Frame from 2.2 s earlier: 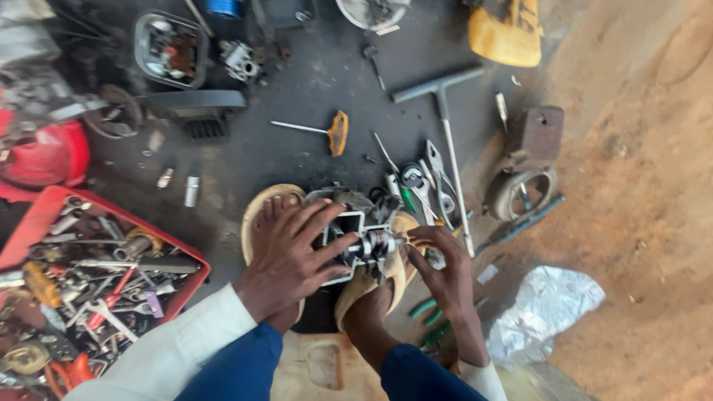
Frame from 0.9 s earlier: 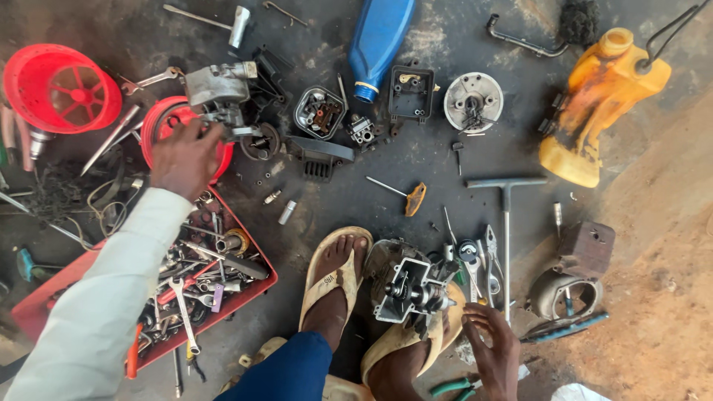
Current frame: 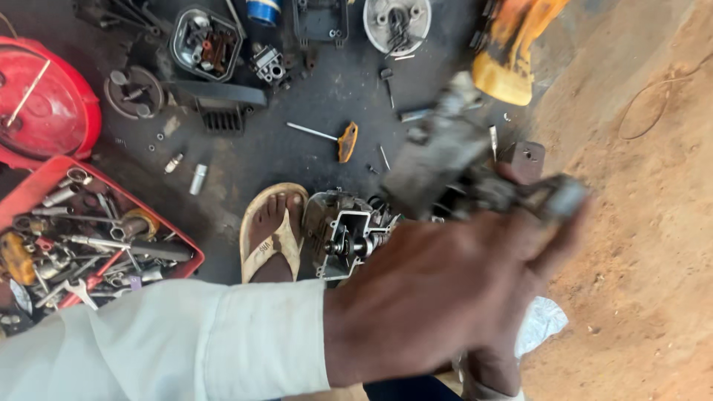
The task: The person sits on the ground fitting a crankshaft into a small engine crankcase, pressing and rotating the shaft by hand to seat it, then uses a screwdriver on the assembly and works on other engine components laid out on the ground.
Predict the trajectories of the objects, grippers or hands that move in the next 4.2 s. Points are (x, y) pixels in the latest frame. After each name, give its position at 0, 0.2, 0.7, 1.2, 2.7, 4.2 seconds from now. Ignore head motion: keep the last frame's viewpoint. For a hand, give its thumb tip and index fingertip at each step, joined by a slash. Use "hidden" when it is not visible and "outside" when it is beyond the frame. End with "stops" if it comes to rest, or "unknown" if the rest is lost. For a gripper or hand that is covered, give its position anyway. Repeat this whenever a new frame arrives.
grey metal crankcase half: (462, 167) (500, 225) (382, 261) (377, 252) (370, 240) (337, 250)
engine block with crankshaft: (348, 236) (348, 236) (348, 236) (348, 236) (338, 201) (337, 209)
left hand: (517, 296)/(517, 249) (484, 340)/(539, 247) (339, 322)/(383, 243) (338, 303)/(389, 222) (347, 291)/(341, 189) (319, 289)/(301, 217)
right hand: (445, 272)/(557, 218) (470, 304)/(489, 267) (420, 285)/(425, 243) (423, 269)/(436, 245) (407, 275)/(404, 261) (375, 262)/(375, 209)

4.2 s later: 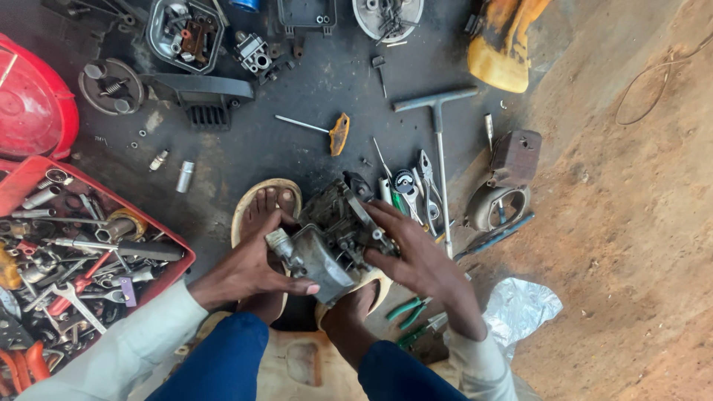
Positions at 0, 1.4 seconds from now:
grey metal crankcase half: (332, 245) (319, 220)
right hand: (370, 255)/(370, 201) (324, 223)/(320, 192)

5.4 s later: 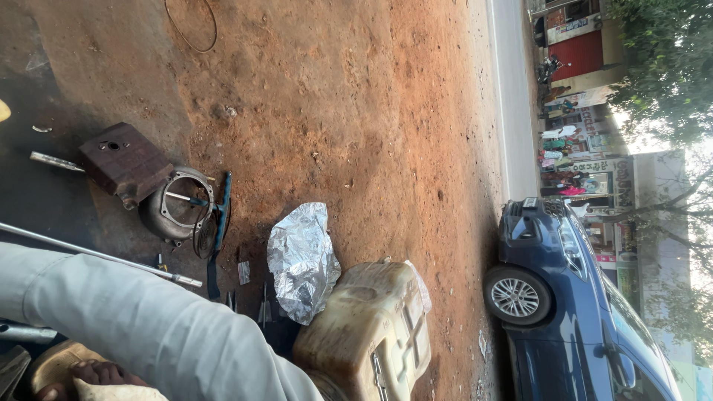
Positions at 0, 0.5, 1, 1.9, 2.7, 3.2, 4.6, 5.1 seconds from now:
grey metal crankcase half: hidden hidden outside (79, 392) (81, 394) (84, 389) hidden hidden

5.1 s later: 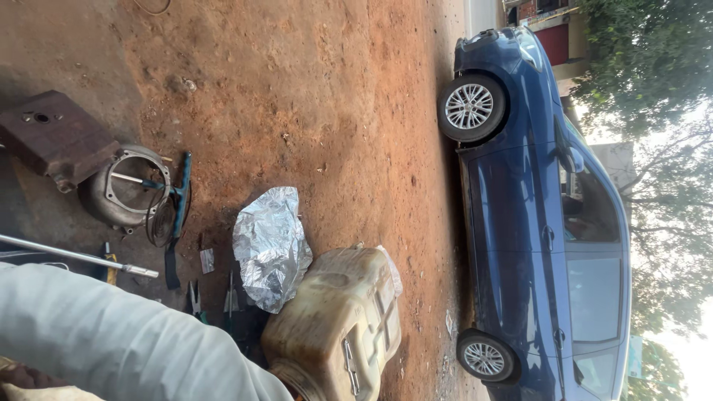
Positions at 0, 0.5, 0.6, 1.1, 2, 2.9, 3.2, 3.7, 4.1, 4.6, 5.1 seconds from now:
bunch of black bolts: hidden hidden hidden hidden hidden (51, 376) (57, 375) (33, 357) (28, 345) outside outside

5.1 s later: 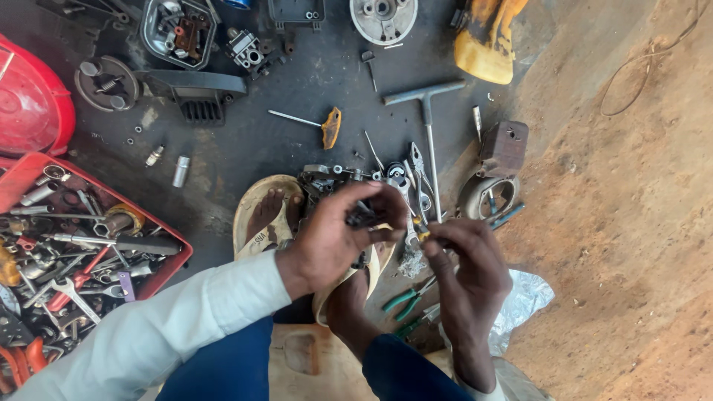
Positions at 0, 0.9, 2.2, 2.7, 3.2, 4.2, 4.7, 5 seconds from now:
bunch of black bolts: (362, 215) (292, 202) (363, 211) (306, 195) (314, 201) (352, 237) (335, 229) (324, 223)
single black bolt: (423, 232) (363, 267) hidden hidden hidden hidden hidden hidden
single black bolt: hidden hidden hidden hidden hidden hidden (429, 215) (406, 221)
left hand: (369, 185)/(389, 206) (291, 171)/(298, 197) (340, 182)/(392, 207) (291, 163)/(337, 188) (302, 169)/(345, 192) (361, 246)/(386, 218) (337, 207)/(365, 214) (327, 193)/(352, 220)
right hand: (428, 245)/(431, 230) (379, 286)/(369, 270) (354, 253)/(353, 235) (356, 298)/(338, 275) (350, 301)/(328, 275) (373, 234)/(376, 213) (428, 232)/(430, 202) (417, 224)/(408, 203)

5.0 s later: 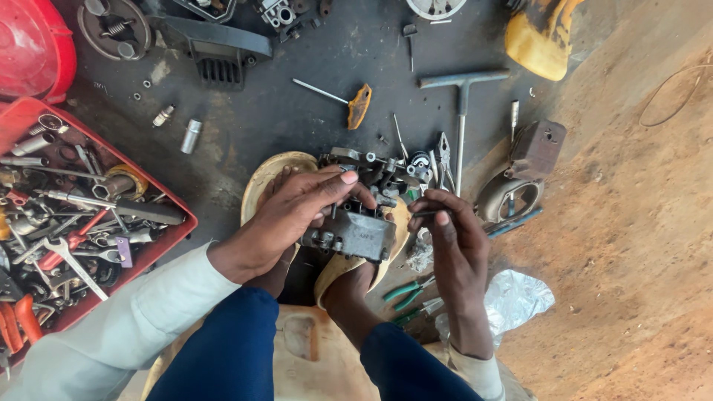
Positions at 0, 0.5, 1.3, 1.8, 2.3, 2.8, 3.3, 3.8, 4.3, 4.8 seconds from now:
bunch of black bolts: (340, 209) (322, 197) (316, 194) (318, 192) (322, 198) (326, 203) hidden hidden hidden hidden
single black bolt: (424, 214) (403, 189) (396, 193) (396, 190) (389, 194) (389, 194) (390, 197) (389, 191) hidden hidden
left hand: (349, 178)/(370, 208) (356, 203)/(353, 192) (353, 200)/(342, 192) (353, 199)/(338, 193) (348, 216)/(346, 205) (357, 223)/(355, 213) (355, 224)/(347, 214) (342, 177)/(348, 186) (380, 177)/(413, 169) (346, 210)/(385, 174)
right hand: (435, 219)/(428, 196) (412, 204)/(416, 191) (403, 199)/(406, 192) (407, 199)/(405, 189) (402, 208)/(399, 194) (398, 212)/(400, 197) (397, 211)/(397, 199) (408, 220)/(397, 194) (390, 229)/(396, 200) (413, 237)/(425, 232)

